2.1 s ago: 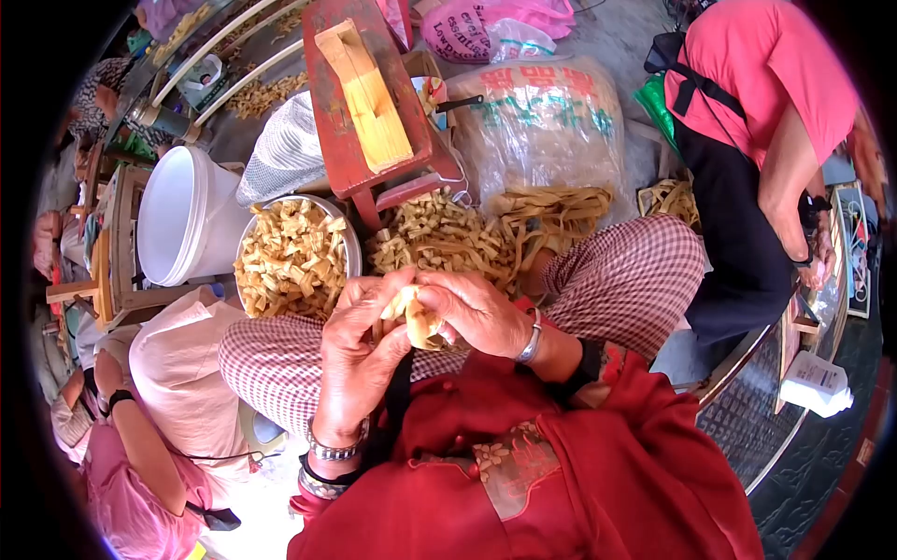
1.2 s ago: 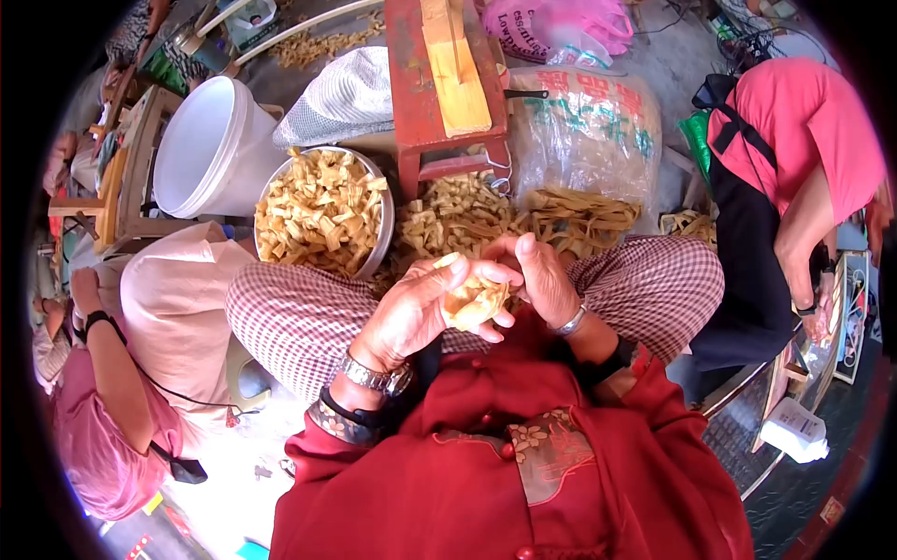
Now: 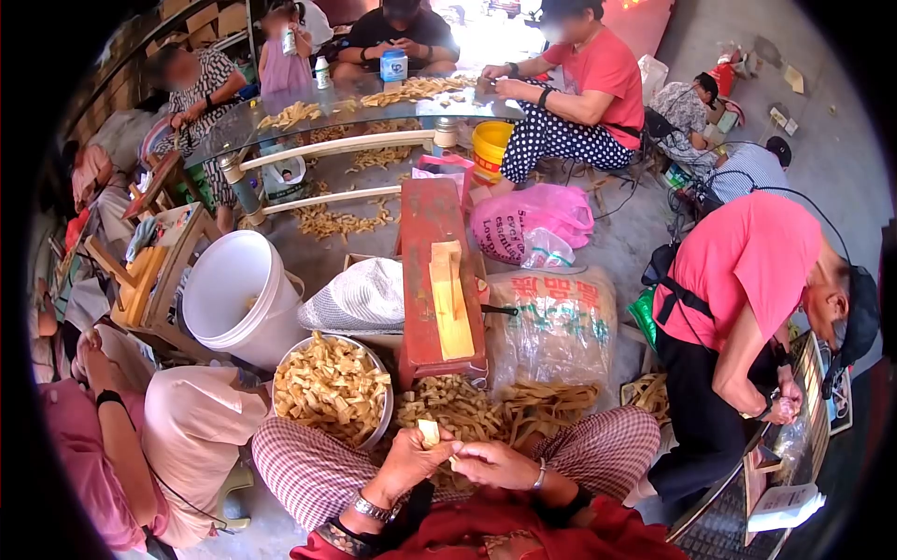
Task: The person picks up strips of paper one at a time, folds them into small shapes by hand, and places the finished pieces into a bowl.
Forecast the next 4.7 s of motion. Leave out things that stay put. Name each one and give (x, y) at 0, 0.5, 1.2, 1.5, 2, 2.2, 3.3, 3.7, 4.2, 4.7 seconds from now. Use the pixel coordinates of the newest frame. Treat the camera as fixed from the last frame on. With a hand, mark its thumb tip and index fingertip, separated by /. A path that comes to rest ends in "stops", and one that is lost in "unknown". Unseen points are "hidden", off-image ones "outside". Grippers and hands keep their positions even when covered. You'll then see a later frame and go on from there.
long tan paper strip: (451, 451) (476, 329) (477, 369) (456, 447) (462, 452) (449, 444) (450, 476) (467, 453) (448, 458) (444, 414)
small knotted tan paper piece: (429, 433) (409, 302) (427, 398) hidden hidden hidden hidden hidden hidden hidden
small knotted tan paper piece: hidden hidden hidden hidden hidden hidden hidden (420, 451) (404, 438) (382, 394)
left hand: (454, 442)/(450, 442) (431, 308)/(428, 320) (445, 406)/(441, 398) (437, 440)/(454, 444) (438, 444)/(440, 456) (445, 451)/(446, 449) (435, 443)/(469, 451) (399, 423)/(441, 436) (435, 441)/(437, 443) (407, 401)/(409, 398)
right hand: (458, 465)/(460, 469) (496, 333)/(500, 336) (483, 389)/(477, 391) (416, 494)/(420, 483) (467, 435)/(456, 420) (456, 430)/(443, 430) (477, 439)/(462, 444) (500, 443)/(504, 449) (460, 463)/(462, 464) (474, 416)/(480, 422)

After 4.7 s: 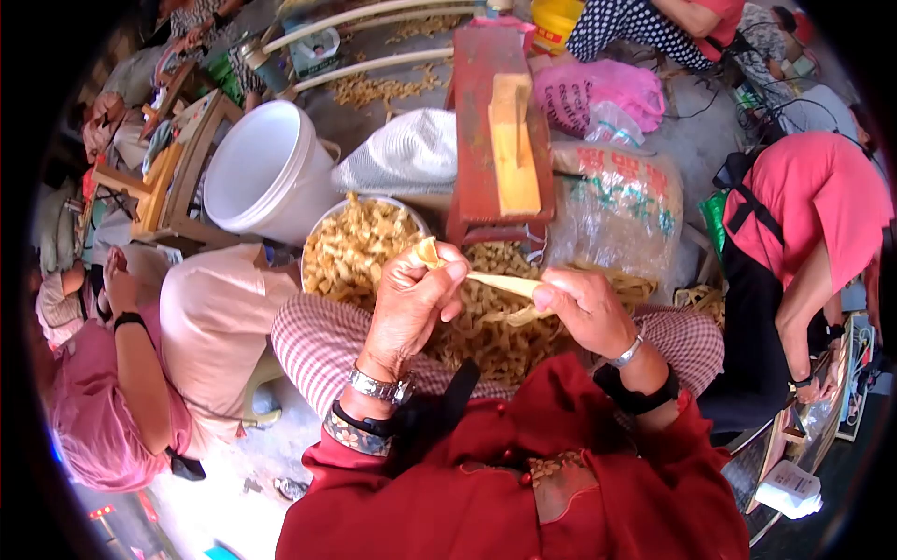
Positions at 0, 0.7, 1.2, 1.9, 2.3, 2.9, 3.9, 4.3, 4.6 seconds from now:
long tan paper strip: (505, 284) (557, 187) (457, 358) (502, 355) (512, 356) (539, 369) (521, 315) (507, 277) (540, 135)
small knotted tan paper piece: (426, 253) (473, 164) hidden hidden hidden hidden hidden hidden hidden
small knotted tan paper piece: hidden hidden hidden hidden hidden hidden (461, 306) (432, 243) (462, 110)
left hand: (458, 264)/(462, 260) (497, 176)/(493, 186) (495, 291)/(509, 308) (499, 344)/(487, 336) (508, 356)/(524, 320) (518, 342)/(543, 349) (504, 300)/(509, 303) (465, 250)/(469, 256) (500, 114)/(501, 123)
right hand: (542, 290)/(547, 300) (574, 199)/(572, 212) (468, 379)/(470, 374) (497, 326)/(496, 337) (531, 341)/(514, 337) (558, 330)/(542, 314) (518, 335)/(512, 331) (540, 290)/(543, 305) (568, 142)/(584, 156)

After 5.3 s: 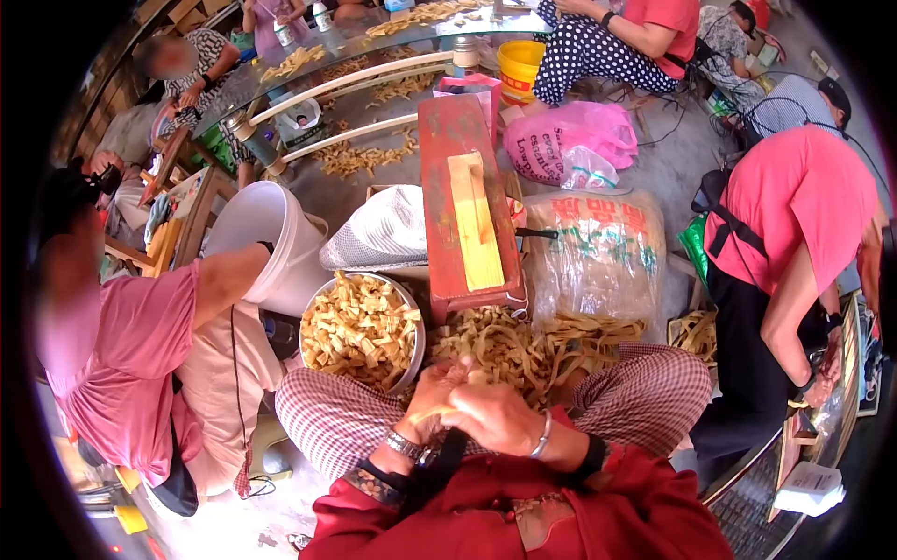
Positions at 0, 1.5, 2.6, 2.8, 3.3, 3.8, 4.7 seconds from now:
long tan paper strip: (437, 412) (469, 423) (502, 394) (478, 388) (469, 383) (468, 332) (448, 393)
small knotted tan paper piece: hidden hidden (442, 405) (421, 391) (424, 369) (397, 309) hidden
left hand: (464, 360)/(476, 366) (466, 400)/(474, 386) (423, 370)/(464, 384) (401, 364)/(441, 376) (453, 368)/(459, 375) (420, 311)/(422, 318) (457, 342)/(450, 337)
right hand: (444, 420)/(460, 412) (477, 396)/(472, 386) (537, 362)/(530, 369) (514, 378)/(512, 379) (484, 392)/(479, 390) (503, 342)/(512, 358) (464, 403)/(481, 396)

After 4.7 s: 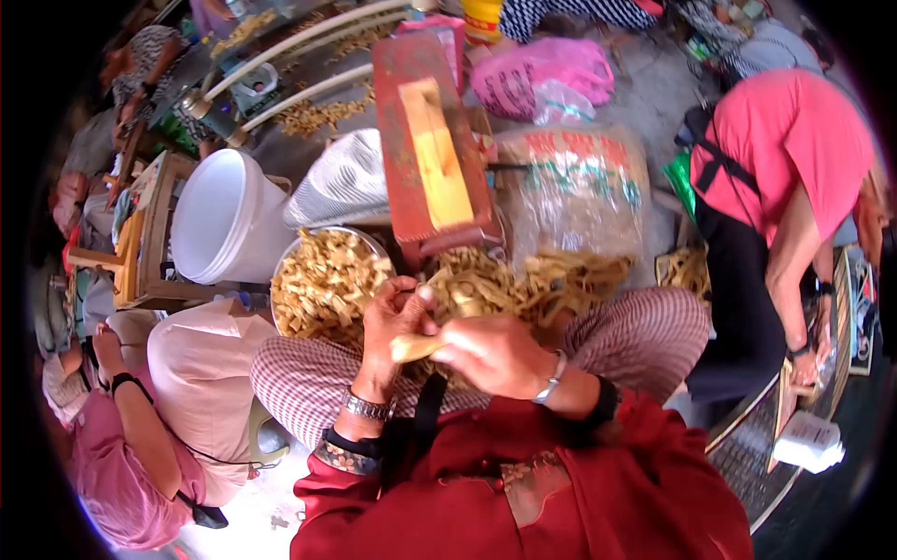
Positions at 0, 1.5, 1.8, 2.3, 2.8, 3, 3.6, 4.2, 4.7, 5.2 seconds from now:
long tan paper strip: (418, 347) (453, 387) (464, 386) (462, 372) (456, 346) (439, 340) (441, 281) (484, 232) (475, 364) (387, 430)
small knotted tan paper piece: hidden hidden hidden hidden hidden (418, 342) (365, 277) (381, 207) hidden hidden
left hand: (427, 289)/(421, 284) (438, 389)/(439, 366) (478, 392)/(475, 369) (436, 333)/(484, 344) (424, 312)/(465, 317) (462, 333)/(461, 324) (400, 266)/(398, 268) (408, 205)/(403, 212) (460, 315)/(471, 326) (443, 353)/(454, 360)
right hand: (436, 357)/(455, 348) (458, 392)/(461, 380) (473, 372)/(468, 363) (494, 334)/(479, 331) (476, 350)/(469, 350) (469, 345)/(467, 349) (478, 287)/(497, 298) (492, 241)/(497, 251) (403, 444)/(406, 425) (415, 433)/(423, 423)

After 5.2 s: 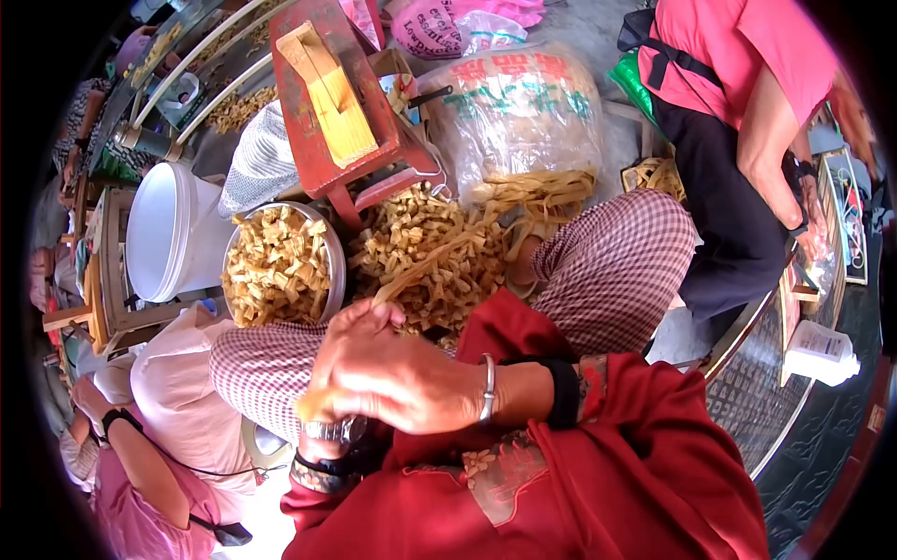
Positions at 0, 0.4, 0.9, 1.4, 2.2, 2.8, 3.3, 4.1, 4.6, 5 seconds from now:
long tan paper strip: (325, 403) (346, 325) (375, 383) (400, 365) (382, 305) (308, 142) (379, 132) (357, 344) (361, 338) (382, 358)
small knotted tan paper piece: hidden hidden hidden hidden (316, 317) (230, 166) (266, 150) hidden hidden hidden
left hand: (380, 304)/(395, 309) (354, 345)/(348, 343) (347, 370)/(351, 321) (352, 342)/(396, 306) (348, 297)/(360, 299) (261, 146)/(263, 158) (298, 139)/(306, 152) (363, 278)/(377, 279) (334, 337)/(329, 328) (371, 353)/(377, 315)
right hand: (341, 401)/(351, 387) (358, 322)/(359, 325) (379, 355)/(373, 340) (392, 322)/(385, 281) (418, 308)/(412, 295) (348, 127)/(379, 132) (399, 140)/(406, 147) (356, 374)/(353, 368) (360, 303)/(370, 316) (389, 327)/(391, 322)

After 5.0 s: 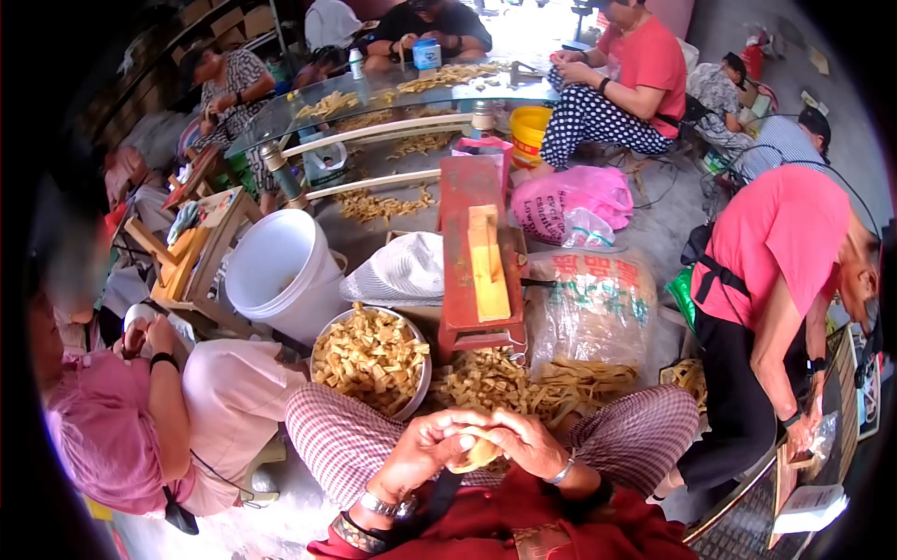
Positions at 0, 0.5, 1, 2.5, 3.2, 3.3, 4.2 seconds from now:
long tan paper strip: (475, 449) (486, 433) (475, 440) (476, 290) (526, 318) (522, 331) (486, 401)
small knotted tan paper piece: hidden hidden hidden (421, 281) (449, 321) (452, 359) hidden
left hand: (473, 443)/(485, 421) (491, 436)/(492, 397) (456, 411)/(488, 420) (443, 278)/(446, 286) (475, 326)/(471, 333) (474, 363)/(469, 362) (473, 412)/(474, 413)
right hand: (489, 432)/(486, 430) (495, 409)/(488, 416) (521, 401)/(517, 415) (509, 291)/(518, 300) (537, 330)/(536, 341) (532, 343)/(529, 350) (491, 397)/(485, 407)

